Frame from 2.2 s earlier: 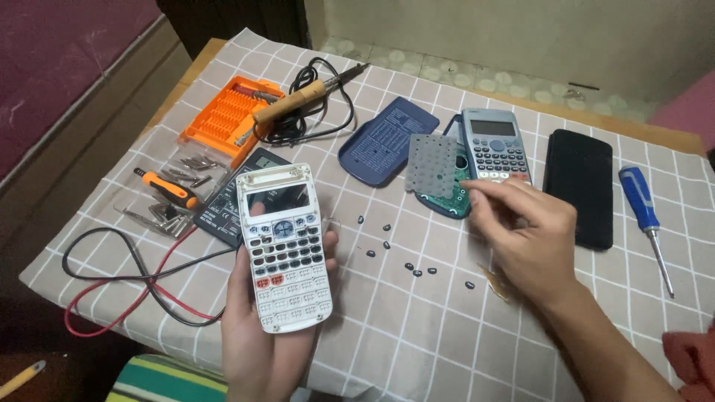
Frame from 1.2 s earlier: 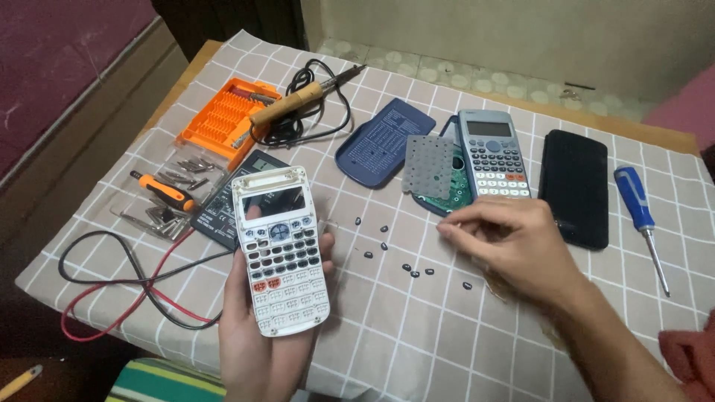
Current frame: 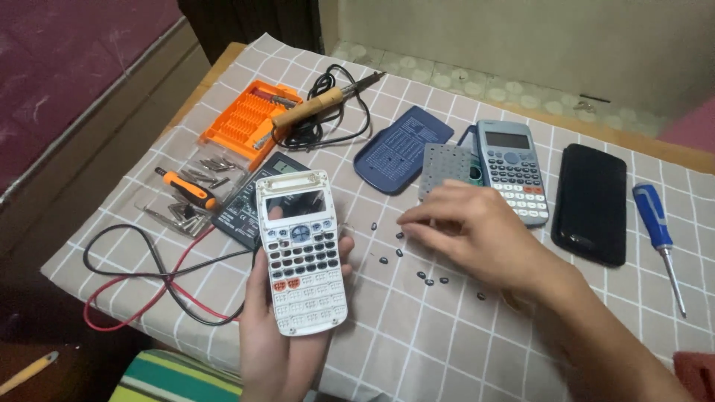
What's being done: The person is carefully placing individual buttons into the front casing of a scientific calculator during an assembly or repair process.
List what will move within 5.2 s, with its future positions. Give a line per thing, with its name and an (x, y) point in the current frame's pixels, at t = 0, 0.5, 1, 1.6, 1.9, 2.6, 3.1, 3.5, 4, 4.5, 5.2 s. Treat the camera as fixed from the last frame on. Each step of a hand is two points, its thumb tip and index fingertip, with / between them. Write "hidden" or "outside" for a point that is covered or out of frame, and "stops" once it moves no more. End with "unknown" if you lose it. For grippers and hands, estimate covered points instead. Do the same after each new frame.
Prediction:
white calculator front casing: (302, 252) (301, 251) (301, 252) (301, 250) (304, 252) (375, 261) (373, 263) (374, 263) (374, 264) (375, 263) (380, 266)
small black calculator button: (383, 260) (383, 260) (383, 260) (384, 251) (385, 245) (407, 245) (412, 252) (409, 258) (401, 250) (391, 257) (376, 273)
left hand: (265, 251)/(280, 207) (264, 251)/(281, 205) (264, 250)/(282, 207) (265, 250)/(281, 206) (264, 250)/(281, 206) (335, 255)/(353, 213) (334, 256)/(353, 214) (336, 254)/(355, 210) (333, 257)/(352, 216) (336, 255)/(355, 211) (343, 255)/(362, 212)
right hand: (408, 235)/(399, 227) (418, 230)/(407, 220) (427, 228)/(414, 221) (385, 269)/(374, 258) (393, 256)/(381, 244) (416, 257)/(410, 240) (422, 269)/(412, 245) (414, 275)/(407, 252) (414, 264)/(399, 247) (403, 268)/(391, 250) (384, 279)/(372, 264)

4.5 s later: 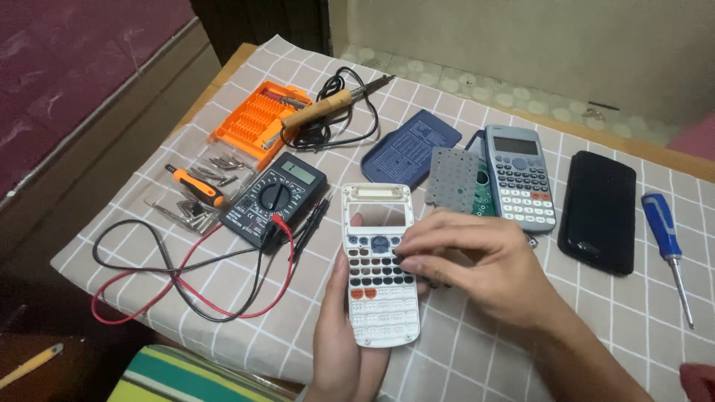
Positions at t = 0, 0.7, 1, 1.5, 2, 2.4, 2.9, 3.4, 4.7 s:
white calculator front casing: (381, 265) (386, 267) (385, 265) (384, 263) (362, 264) (320, 262) (311, 269) (318, 265) (379, 272)
small black calculator button: (398, 258) (382, 274) (383, 265) hidden hidden hidden hidden hidden hidden
small black calculator button: (426, 276) (426, 276) (426, 276) (426, 276) (426, 276) (426, 276) (426, 276) (426, 276) (449, 254)
left hand: (342, 255)/(362, 212) (350, 255)/(370, 212) (347, 258)/(366, 214) (344, 255)/(363, 215) (326, 259)/(356, 221) (284, 257)/(307, 217) (271, 262)/(299, 224) (282, 254)/(317, 224) (342, 260)/(391, 239)
right hand: (409, 269)/(398, 252) (390, 280)/(378, 265) (397, 273)/(384, 256) (442, 249)/(409, 242) (488, 251)/(477, 236) (455, 252)/(450, 246) (460, 244)/(455, 236) (432, 285)/(425, 264) (461, 269)/(456, 242)

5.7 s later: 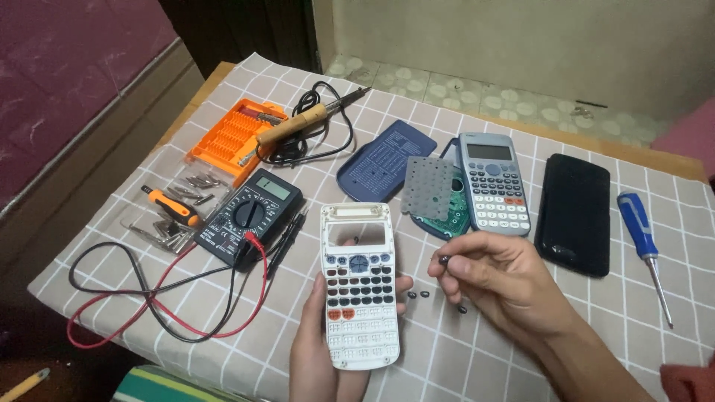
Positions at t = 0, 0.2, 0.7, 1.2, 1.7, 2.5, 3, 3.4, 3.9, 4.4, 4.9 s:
white calculator front casing: (360, 285) (362, 285) (367, 283) (363, 282) (365, 284) (361, 287) (364, 284) (364, 285) (362, 284) (351, 283) (326, 279)
small black calculator button: (444, 260) (440, 260) (401, 264) (357, 271) (356, 278) (356, 282) hidden hidden hidden hidden hidden
left hand: (319, 275)/(359, 242) (321, 275)/(361, 242) (332, 276)/(372, 254) (326, 273)/(360, 240) (327, 276)/(354, 236) (323, 275)/(350, 232) (327, 275)/(354, 234) (326, 276)/(351, 236) (324, 275)/(349, 232) (314, 279)/(340, 237) (289, 272)/(316, 234)
right hand: (453, 269)/(439, 254) (447, 269)/(438, 254) (410, 275)/(398, 260) (367, 281)/(364, 268) (361, 281)/(361, 268) (360, 287)/(359, 273) (385, 276)/(371, 253) (379, 292)/(360, 270) (400, 272)/(396, 254) (474, 266)/(465, 252) (436, 300)/(433, 300)

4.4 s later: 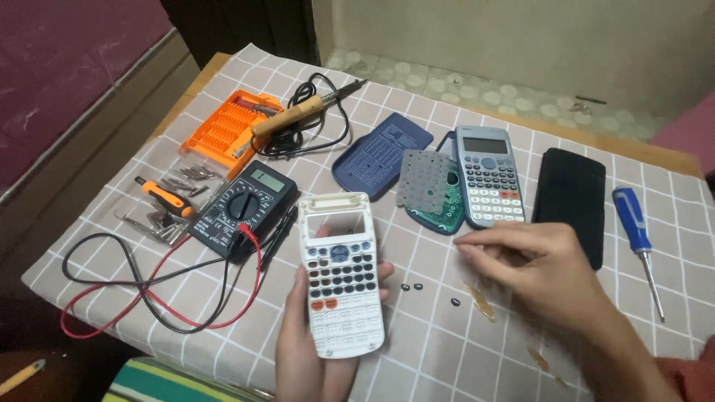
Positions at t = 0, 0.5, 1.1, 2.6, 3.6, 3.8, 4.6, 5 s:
white calculator front casing: (341, 274) (316, 269) (304, 260) (303, 260) (283, 262) (285, 262) (290, 264) (291, 263)
left hand: (303, 268)/(330, 228) (278, 262)/(306, 225) (267, 255)/(292, 218) (265, 256)/(292, 217) (247, 262)/(268, 218) (249, 261)/(269, 218) (251, 261)/(275, 219) (252, 263)/(277, 219)
right hand: (464, 257)/(454, 243) (426, 291)/(423, 291) (422, 288)/(422, 289) (439, 271)/(430, 271) (497, 213)/(490, 208) (516, 208)/(501, 205) (506, 211)/(491, 209) (506, 210)/(491, 210)

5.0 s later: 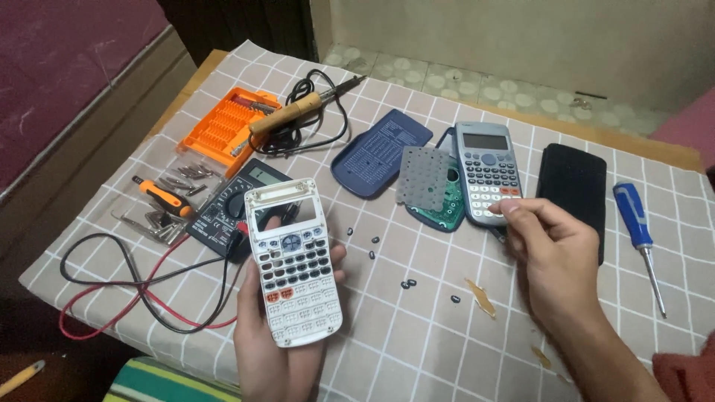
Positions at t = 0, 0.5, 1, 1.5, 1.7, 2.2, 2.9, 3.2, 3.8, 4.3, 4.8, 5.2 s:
left hand: (255, 263)/(279, 219) (258, 261)/(284, 217) (260, 263)/(282, 217) (259, 262)/(284, 220) (262, 263)/(284, 220) (262, 263)/(286, 221) (263, 267)/(288, 219) (267, 265)/(289, 218) (286, 266)/(292, 220) (286, 266)/(287, 221) (278, 264)/(289, 220) (285, 266)/(288, 221)
right hand: (510, 208)/(494, 208) (522, 209)/(509, 203) (552, 188)/(540, 192) (543, 190)/(533, 194) (540, 192)/(527, 194) (544, 191)/(534, 196) (541, 191)/(529, 194) (541, 190)/(530, 194) (543, 193)/(532, 195) stops

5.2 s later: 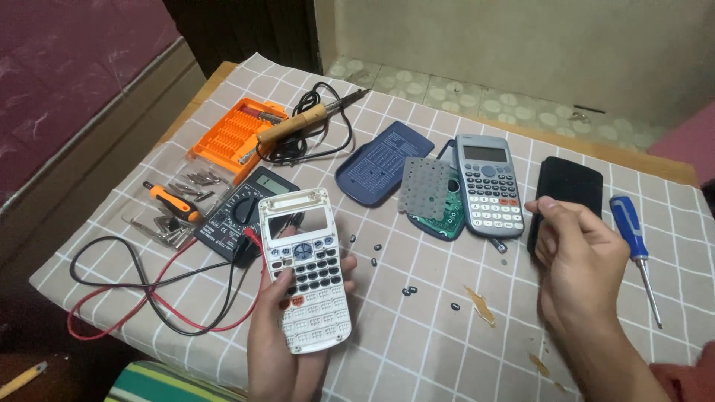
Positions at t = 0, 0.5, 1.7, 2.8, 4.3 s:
small black calculator button: (412, 289) (412, 289) (412, 289) (412, 289) (427, 271)
left hand: (288, 270)/(292, 227) (287, 269)/(296, 228) (286, 269)/(295, 227) (283, 271)/(293, 228) (273, 267)/(298, 225)
right hand: (542, 202)/(530, 203) (546, 200)/(536, 204) (549, 199)/(537, 203) (544, 199)/(534, 202) (438, 281)/(430, 266)

